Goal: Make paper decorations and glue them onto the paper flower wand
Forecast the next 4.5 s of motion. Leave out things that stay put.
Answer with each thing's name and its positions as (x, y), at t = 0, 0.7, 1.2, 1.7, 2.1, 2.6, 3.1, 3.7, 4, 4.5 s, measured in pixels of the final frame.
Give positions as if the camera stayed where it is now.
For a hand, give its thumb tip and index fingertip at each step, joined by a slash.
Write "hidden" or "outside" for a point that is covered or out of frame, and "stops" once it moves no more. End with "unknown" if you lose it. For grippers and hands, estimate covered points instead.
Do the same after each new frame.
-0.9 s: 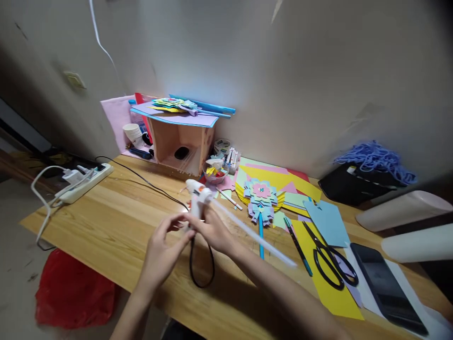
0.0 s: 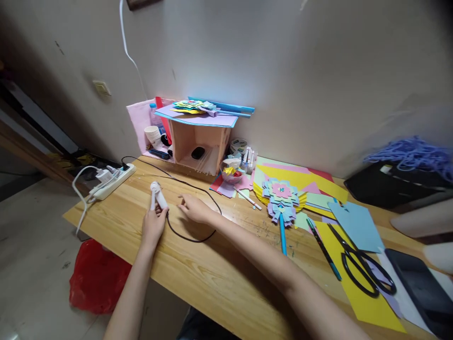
tiny blue-green paper decoration: hidden hidden (270, 210) (266, 215) (266, 214) (267, 215) (262, 214) (266, 220) (285, 209) (284, 205)
left hand: (167, 208)/(166, 206) (242, 213)/(245, 211) (271, 216)/(274, 214) (267, 217)/(267, 216) (265, 215)/(268, 216) (266, 216)/(268, 217) (263, 215)/(262, 214) (264, 222)/(263, 211) (267, 225)/(268, 221) (277, 243)/(282, 247)
right hand: (180, 206)/(178, 201) (259, 204)/(257, 208) (270, 212)/(269, 215) (267, 215)/(267, 218) (267, 216)/(266, 218) (268, 217)/(267, 219) (270, 215)/(269, 215) (272, 221)/(272, 222) (287, 211)/(288, 212) (289, 210)/(289, 211)

